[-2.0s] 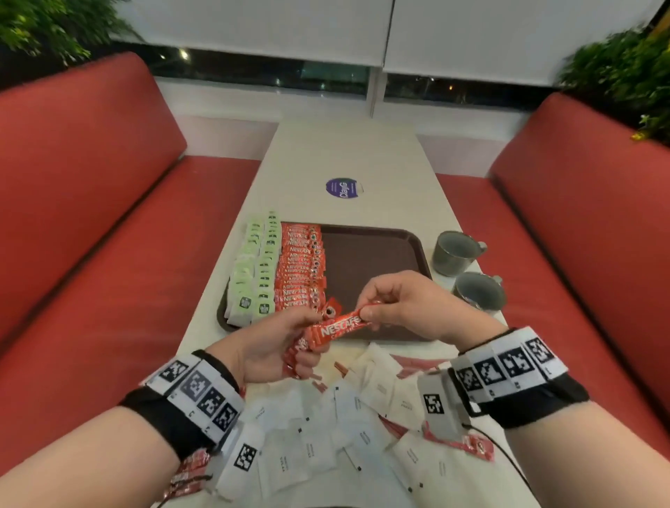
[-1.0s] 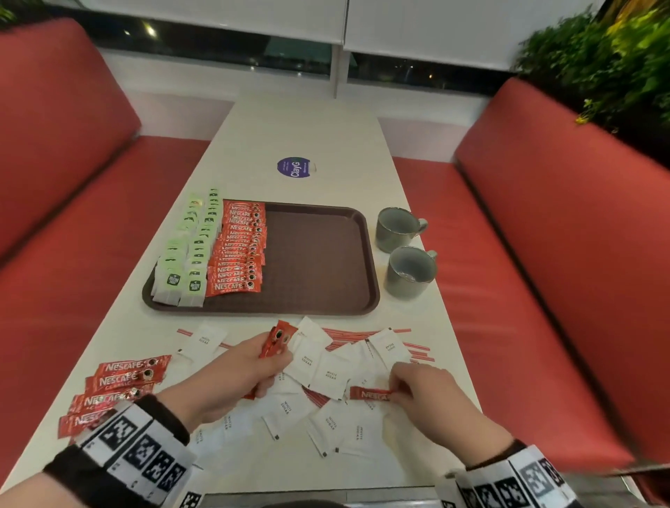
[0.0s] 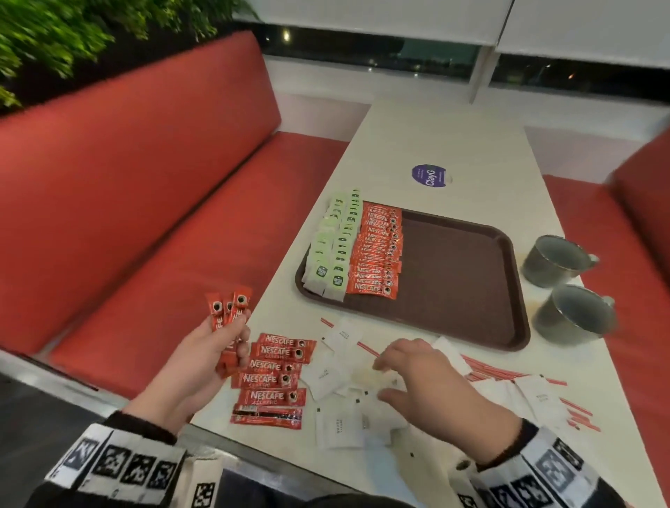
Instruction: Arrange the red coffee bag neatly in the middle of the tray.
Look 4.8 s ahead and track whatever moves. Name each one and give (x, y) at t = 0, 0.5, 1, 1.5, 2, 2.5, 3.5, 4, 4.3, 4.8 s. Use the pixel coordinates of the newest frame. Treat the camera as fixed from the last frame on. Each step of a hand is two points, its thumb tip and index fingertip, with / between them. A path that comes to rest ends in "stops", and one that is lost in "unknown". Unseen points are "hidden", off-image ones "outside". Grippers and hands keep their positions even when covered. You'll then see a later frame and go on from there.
first bunch of red coffee sachets: (228, 323) (198, 331) (263, 294) (299, 274) (292, 282) (306, 283) (299, 294) (312, 299) (324, 292) (308, 275)
red Nescafe sachet: (285, 341) (276, 333) (286, 318) (367, 280) (365, 287) hidden hidden hidden hidden hidden
left hand: (247, 319)/(252, 316) (219, 330)/(222, 330) (282, 313)/(277, 311) (309, 284)/(309, 286) (301, 285)/(306, 286) (318, 283)/(323, 282) (317, 282)/(320, 287) (330, 291)/(332, 291) (335, 310)/(337, 300) (316, 279)/(318, 287)
right hand: (372, 386)/(364, 359) (291, 333)/(293, 326) (298, 311)/(295, 302) (382, 288)/(380, 285) (378, 286)/(378, 287) (349, 268)/(353, 265) (383, 288)/(385, 290) (354, 271)/(361, 273) (348, 301)/(348, 291) (383, 296)/(386, 295)

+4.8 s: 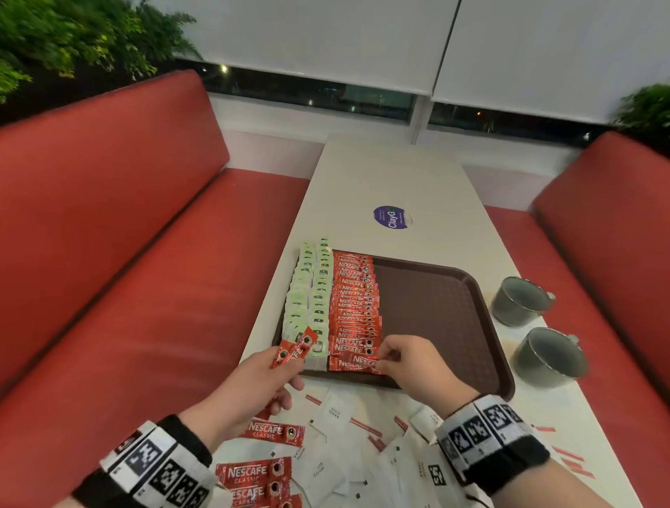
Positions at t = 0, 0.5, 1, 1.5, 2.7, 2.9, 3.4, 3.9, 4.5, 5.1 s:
first bunch of red coffee sachets: (292, 354) (286, 366) (295, 375) (309, 379) (313, 390) (316, 397) (354, 368) (351, 370) (352, 373) hidden
red Nescafe sachet: (272, 432) (272, 432) (272, 432) (272, 432) (272, 432) (272, 432) (272, 432) (272, 432) (254, 433) (205, 418)
left hand: (302, 358)/(304, 366) (292, 372)/(299, 375) (299, 374)/(312, 365) (319, 379)/(327, 373) (305, 392)/(317, 384) (320, 399)/(320, 390) (255, 402)/(251, 391) (233, 430)/(228, 420) (235, 445)/(240, 428) (216, 394)/(237, 397)
right hand: (373, 363)/(378, 365) (360, 354)/(365, 358) (357, 349)/(364, 348) (328, 370)/(321, 355) (336, 354)/(336, 352) (326, 384)/(323, 382) (379, 365)/(373, 370) (376, 357)/(370, 368) (275, 430)/(278, 420) (240, 472)/(251, 441)

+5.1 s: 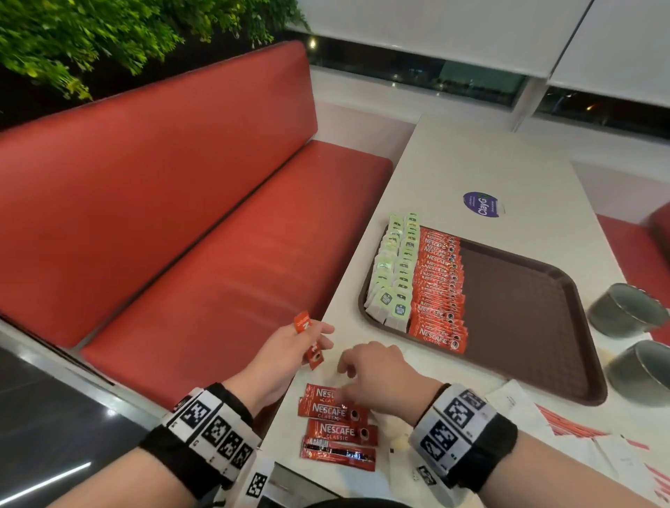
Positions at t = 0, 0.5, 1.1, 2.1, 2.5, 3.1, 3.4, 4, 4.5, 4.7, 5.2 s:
red Nescafe sachet: (308, 340) (293, 337) hidden hidden hidden hidden hidden hidden hidden hidden hidden
pair of red Nescafe sachets: (333, 404) (331, 384) (325, 357) hidden hidden hidden hidden hidden hidden hidden hidden
pair of red Nescafe sachets, one face down: (340, 443) (340, 443) (340, 443) (381, 354) (405, 320) (465, 350) (430, 356) hidden hidden hidden hidden
second bunch of red coffee sachets: hidden hidden (321, 344) (325, 350) (380, 339) (396, 347) (404, 353) (413, 346) (366, 336) (368, 335) (390, 329)
left hand: (319, 323)/(335, 330) (307, 334)/(314, 340) (341, 326)/(337, 335) (353, 336)/(346, 337) (403, 316)/(408, 325) (430, 349)/(430, 341) (447, 352)/(440, 345) (429, 365)/(424, 363) (376, 319)/(384, 315) (379, 316)/(384, 313) (401, 306)/(406, 303)
right hand: (331, 391)/(339, 371) (351, 380)/(348, 381) (334, 386)/(343, 376) (383, 366)/(387, 362) (405, 339)/(410, 341) (456, 338)/(454, 318) (435, 342)/(431, 325) (439, 378)/(436, 379) (443, 331)/(441, 334) (448, 331)/(442, 338) (445, 327)/(449, 333)

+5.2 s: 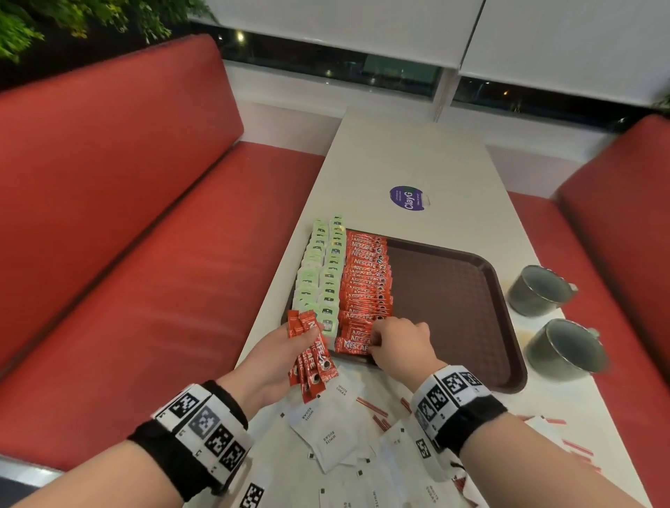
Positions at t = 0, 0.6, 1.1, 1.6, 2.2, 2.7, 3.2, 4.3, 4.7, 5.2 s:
second bunch of red coffee sachets: (310, 355) (319, 352) (300, 355) (312, 347) (299, 355) (304, 351) (308, 348) (310, 338) (287, 363) (312, 364)
left hand: (320, 328)/(325, 323) (333, 319)/(344, 317) (316, 319)/(322, 321) (324, 318)/(325, 313) (304, 344)/(317, 328) (321, 334)/(318, 321) (319, 328)/(321, 317) (324, 311)/(334, 302) (294, 336)/(297, 340) (323, 358)/(326, 353)
right hand: (372, 339)/(375, 346) (350, 331)/(357, 336) (366, 346)/(371, 346) (325, 346)/(331, 345) (382, 329)/(372, 335) (372, 343)/(371, 352) (378, 337)/(372, 342) (349, 327)/(351, 328) (373, 339)/(368, 343) (355, 326)/(353, 322)

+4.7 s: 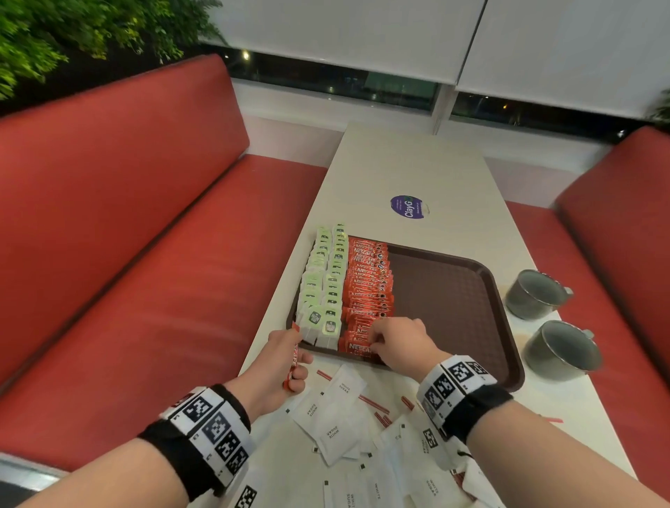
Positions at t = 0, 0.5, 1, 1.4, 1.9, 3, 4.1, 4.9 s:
second bunch of red coffee sachets: (292, 361) (316, 361) (344, 354) (355, 345) (353, 335) (350, 345) (362, 351) (362, 351)
left hand: (299, 335)/(301, 339) (327, 355)/(329, 351) (341, 354)/(345, 355) (352, 351)/(353, 351) (353, 345)/(354, 342) (281, 357)/(279, 350) (294, 337)/(296, 332) (300, 329)/(302, 324)
right hand: (375, 339)/(370, 343) (357, 325)/(355, 323) (357, 334)/(354, 335) (366, 336)/(369, 336) (358, 346)/(362, 342) (365, 341)/(365, 343) (393, 286)/(377, 306) (398, 247)/(394, 270)

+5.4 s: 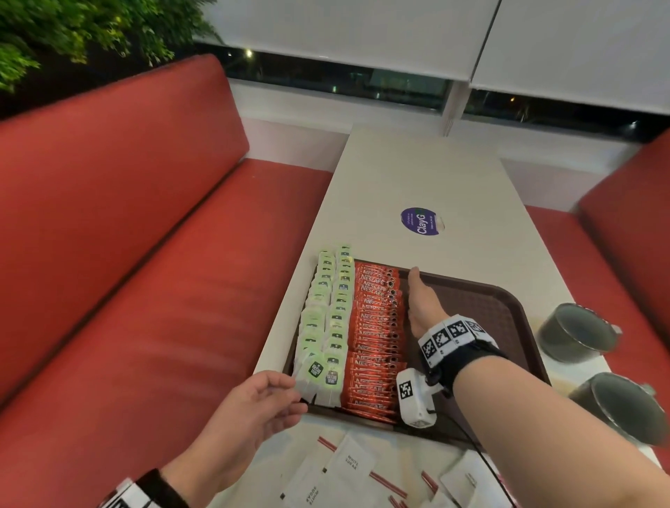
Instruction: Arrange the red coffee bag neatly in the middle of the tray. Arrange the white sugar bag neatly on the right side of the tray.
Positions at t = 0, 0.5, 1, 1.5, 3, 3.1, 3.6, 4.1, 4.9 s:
left hand: (294, 394)/(297, 388) (289, 388)/(291, 382) (311, 358)/(322, 342) (318, 365)/(324, 354) outside outside outside outside outside
right hand: (412, 268)/(397, 287) (404, 250)/(384, 274) (360, 324)/(346, 324) (460, 465)/(447, 456) outside outside outside outside outside

